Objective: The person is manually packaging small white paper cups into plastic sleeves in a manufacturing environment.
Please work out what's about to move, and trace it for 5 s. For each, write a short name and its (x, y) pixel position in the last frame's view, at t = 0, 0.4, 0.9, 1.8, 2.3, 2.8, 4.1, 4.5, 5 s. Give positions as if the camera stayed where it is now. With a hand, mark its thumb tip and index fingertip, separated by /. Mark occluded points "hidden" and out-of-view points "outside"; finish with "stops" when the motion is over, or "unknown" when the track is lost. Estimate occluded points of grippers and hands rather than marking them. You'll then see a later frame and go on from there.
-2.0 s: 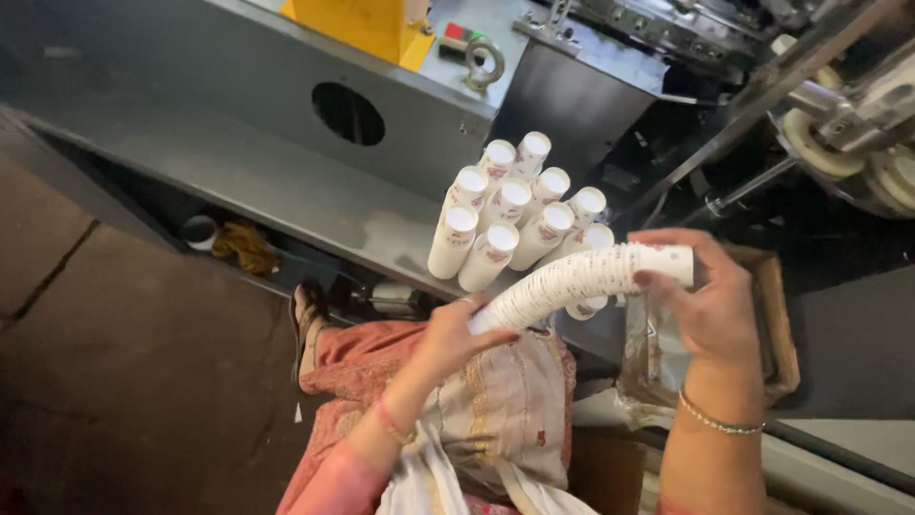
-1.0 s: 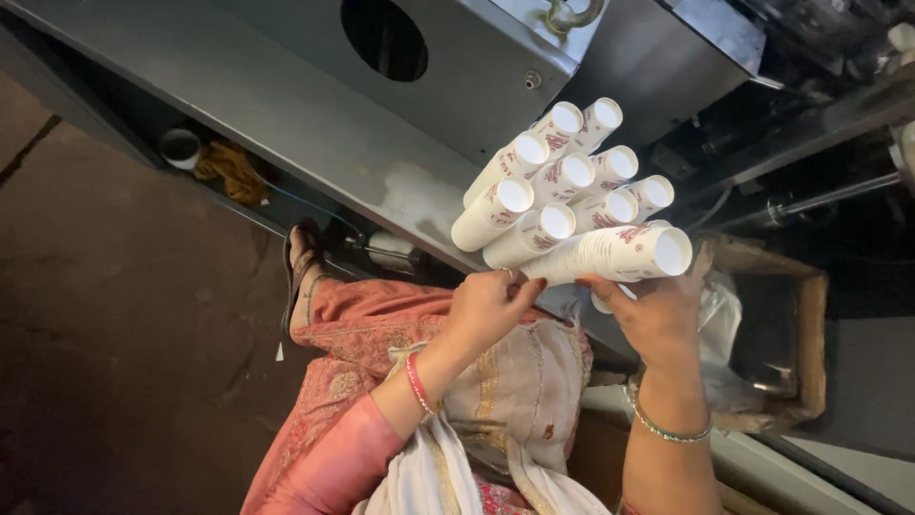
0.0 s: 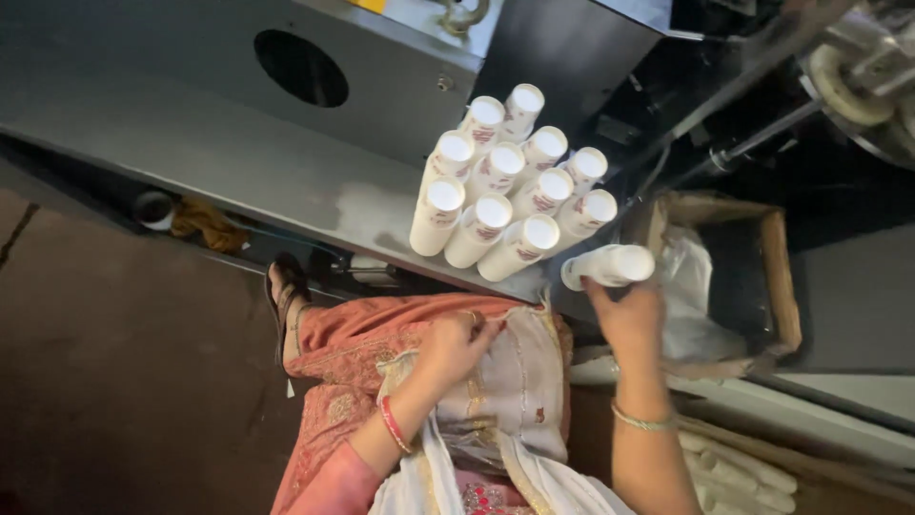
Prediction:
short stack of white paper cups: (608, 267) (625, 248) stops
clear plastic sleeve: hidden hidden hidden (542, 378) (491, 352) (551, 362) (578, 408) (581, 391) (574, 390)
clear plastic sleeve: hidden hidden hidden hidden hidden (759, 267) (728, 340) (692, 339) (750, 312)
left hand: (498, 326)/(478, 334) (502, 387)/(494, 383) (458, 405)/(453, 404) (531, 338)/(535, 329) (459, 316)/(464, 310) (489, 347)/(502, 337) (561, 400)/(544, 399) (551, 380)/(546, 378) (541, 380)/(538, 376)
right hand: (585, 279)/(614, 261) (596, 280)/(611, 265) (671, 287)/(678, 271) (585, 369)/(578, 367) (497, 435)/(496, 421) (796, 217)/(795, 219) (632, 338)/(638, 332) (706, 369)/(701, 343) (818, 283)/(818, 278)

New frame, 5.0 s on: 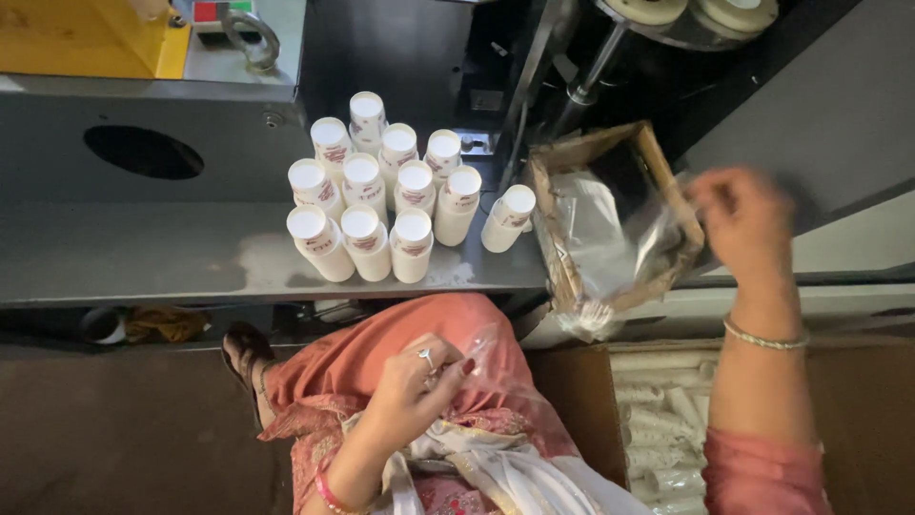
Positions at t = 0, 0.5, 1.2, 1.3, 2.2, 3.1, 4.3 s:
stack of white paper cups: (410, 246) (410, 246) (410, 246) (410, 246) (445, 406) hidden hidden
clear plastic sleeve: (493, 369) (507, 364) (471, 320) (450, 268) (443, 392) hidden hidden
left hand: (460, 371)/(457, 368) (468, 356)/(467, 363) (427, 313)/(434, 304) (395, 273)/(402, 264) (425, 319)/(439, 308) (446, 323)/(447, 329) (466, 331)/(445, 344)
right hand: (700, 189)/(700, 184) (545, 282)/(532, 269) (455, 259)/(461, 264) (447, 221)/(452, 224) (431, 352)/(424, 343) (608, 209)/(618, 227) (455, 207)/(466, 188)

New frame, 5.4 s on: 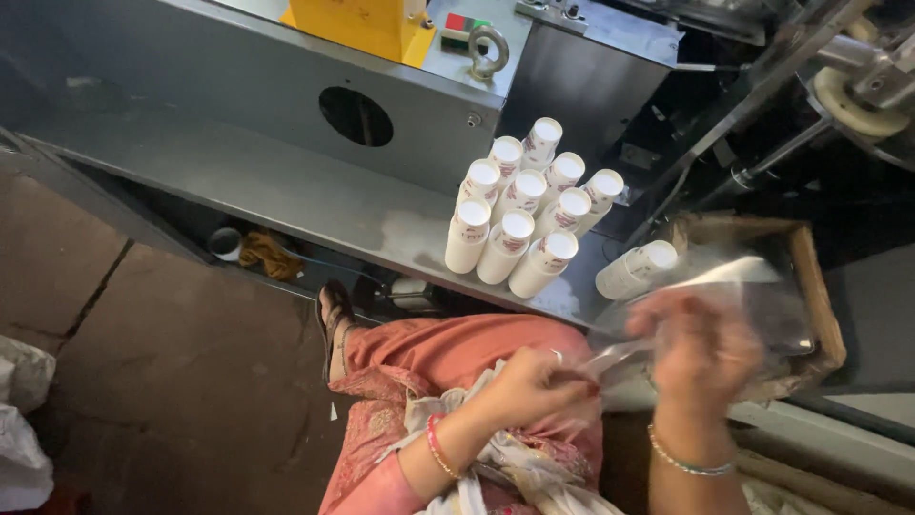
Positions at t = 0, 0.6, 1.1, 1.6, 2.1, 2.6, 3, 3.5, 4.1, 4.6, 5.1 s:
stack of white paper cups: (542, 263) (542, 263) (542, 263) (542, 263) (542, 263) (542, 263) (542, 263) (542, 263) (537, 360) (591, 423) (789, 508)
clear plastic sleeve: (672, 318) (613, 353) (624, 368) (622, 402) (618, 382) (627, 409) (638, 420) (596, 327) (542, 377) (587, 409) (784, 511)
left hand: (584, 391)/(591, 383) (534, 345)/(540, 329) (507, 308)/(510, 303) (535, 340)/(541, 336) (526, 323)/(527, 323) (538, 349)/(542, 344) (544, 354)/(548, 371) (538, 313)/(544, 312) (501, 314)/(504, 307) (591, 404)/(592, 364) (559, 342)/(559, 348)
right hand: (693, 308)/(666, 306) (623, 311)/(624, 294) (596, 369)/(588, 370) (574, 368)/(577, 370) (586, 372)/(572, 368) (585, 370)/(586, 373) (575, 373)/(575, 365) (582, 280)/(582, 285) (539, 293)/(539, 287) (652, 303)/(667, 302) (756, 407)/(762, 415)

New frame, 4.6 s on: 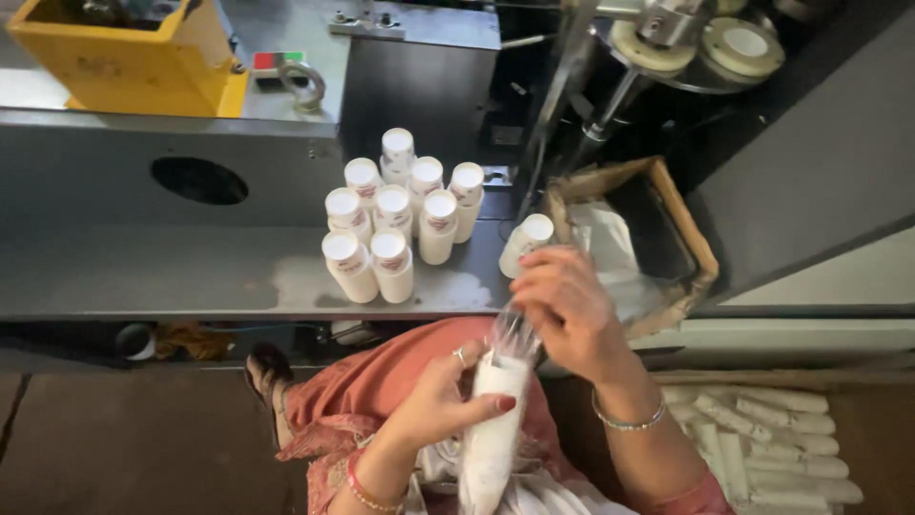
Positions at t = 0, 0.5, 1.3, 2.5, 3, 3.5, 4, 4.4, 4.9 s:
stack of white paper cups: (493, 429) (710, 430) hidden hidden hidden hidden hidden hidden hidden
stack of white paper cups: (436, 226) (436, 226) (436, 226) (436, 226) (436, 226) (436, 226) (459, 308) (461, 410) (482, 452)
clear plastic sleeve: (497, 412) (712, 431) hidden hidden hidden hidden hidden hidden hidden
clear plastic sleeve: hidden hidden (568, 320) (497, 387) (493, 396) (514, 381) (491, 315) (457, 404) (482, 452)
left hand: (508, 401)/(504, 360) (469, 349)/(474, 353) (469, 337)/(475, 339) (458, 387)/(469, 361) (442, 370)/(450, 367) (485, 391)/(479, 385) (418, 328)/(419, 326) (432, 325)/(435, 314) (498, 402)/(490, 380)
right hand: (519, 294)/(526, 290) (665, 344)/(675, 348) (589, 325)/(578, 310) (474, 292)/(466, 276) (479, 340)/(478, 353) (467, 325)/(471, 329) (455, 306)/(448, 290) (457, 348)/(449, 343) (490, 409)/(493, 378)

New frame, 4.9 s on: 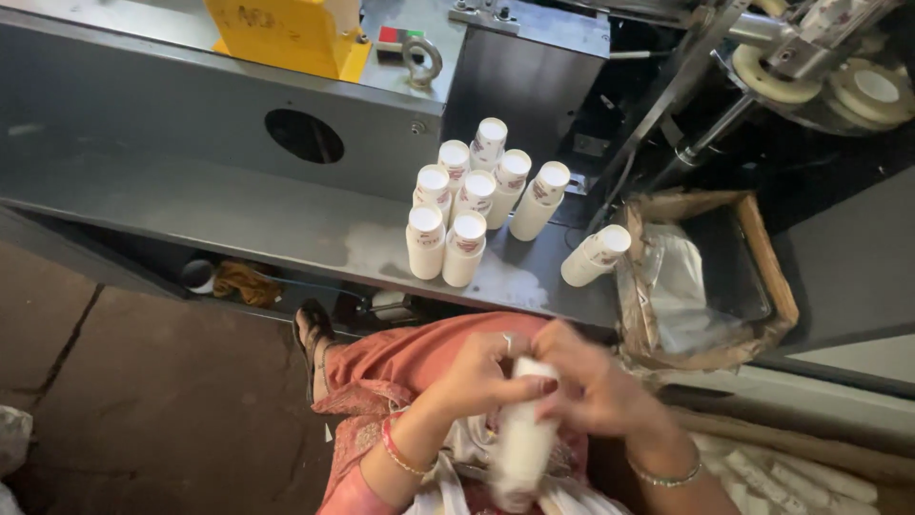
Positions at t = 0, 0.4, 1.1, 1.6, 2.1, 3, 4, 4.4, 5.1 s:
stack of white paper cups: (525, 433) (747, 442) hidden hidden hidden hidden hidden hidden hidden
stack of white paper cups: (539, 200) (539, 200) (539, 200) (539, 200) (525, 243) (498, 264) (508, 322) (518, 416) (688, 418)
clear plastic sleeve: (525, 433) (747, 450) hidden hidden hidden hidden hidden hidden hidden
clear plastic sleeve: hidden hidden (651, 280) (546, 369) (526, 398) (541, 397) (534, 318) (517, 409) (688, 418)
left hand: (546, 391)/(539, 369) (509, 337)/(514, 339) (512, 343)/(518, 348) (523, 332)/(521, 332) (521, 369)/(505, 372) (513, 344)/(512, 357) (471, 321)/(472, 318) (502, 317)/(507, 307) (527, 347)/(527, 344)
right hand: (543, 393)/(552, 365) (721, 380)/(733, 378) (658, 289)/(659, 283) (574, 397)/(575, 391) (529, 234)/(550, 218) (545, 341)/(545, 350) (506, 309)/(507, 293) (508, 365)/(503, 357) (679, 405)/(691, 388)

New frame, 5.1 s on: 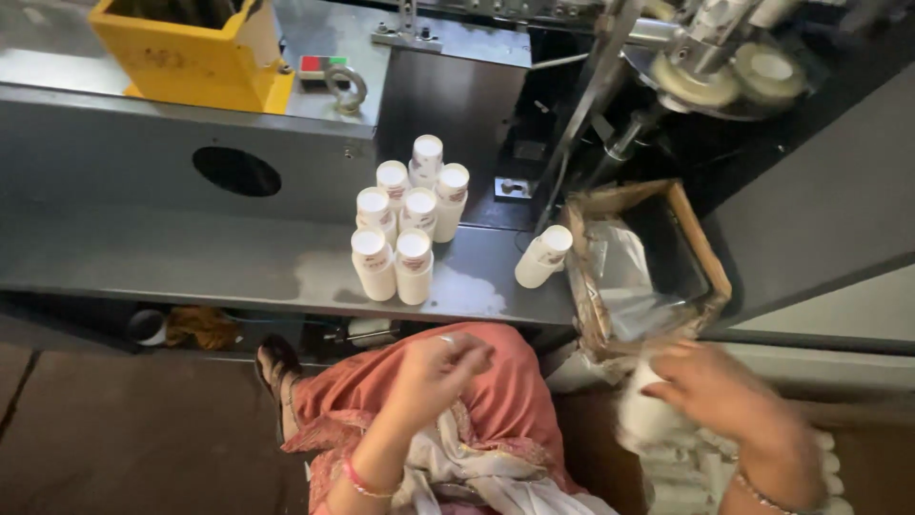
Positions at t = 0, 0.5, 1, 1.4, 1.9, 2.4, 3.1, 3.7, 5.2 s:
stack of white paper cups: (449, 202) (449, 202) (449, 202) (449, 202) (449, 261) (442, 278) (442, 278) (442, 278) (472, 450)
clear plastic sleeve: hidden (620, 262) (582, 321) (494, 362) (492, 409) (476, 399) (475, 376) (491, 377) (473, 439)
left hand: (485, 357)/(486, 354) (467, 353)/(471, 356) (493, 325)/(495, 324) (471, 330)/(460, 345) (473, 375)/(475, 372) (470, 367)/(477, 332) (464, 347)/(470, 341) (483, 363)/(473, 363) (511, 401)/(506, 379)
right hand: (638, 396)/(647, 378) (611, 283)/(597, 271) (597, 318)/(597, 315) (497, 310)/(496, 307) (458, 256)/(466, 231) (481, 381)/(463, 358) (487, 395)/(489, 383) (479, 320)/(483, 322) (497, 441)/(507, 400)

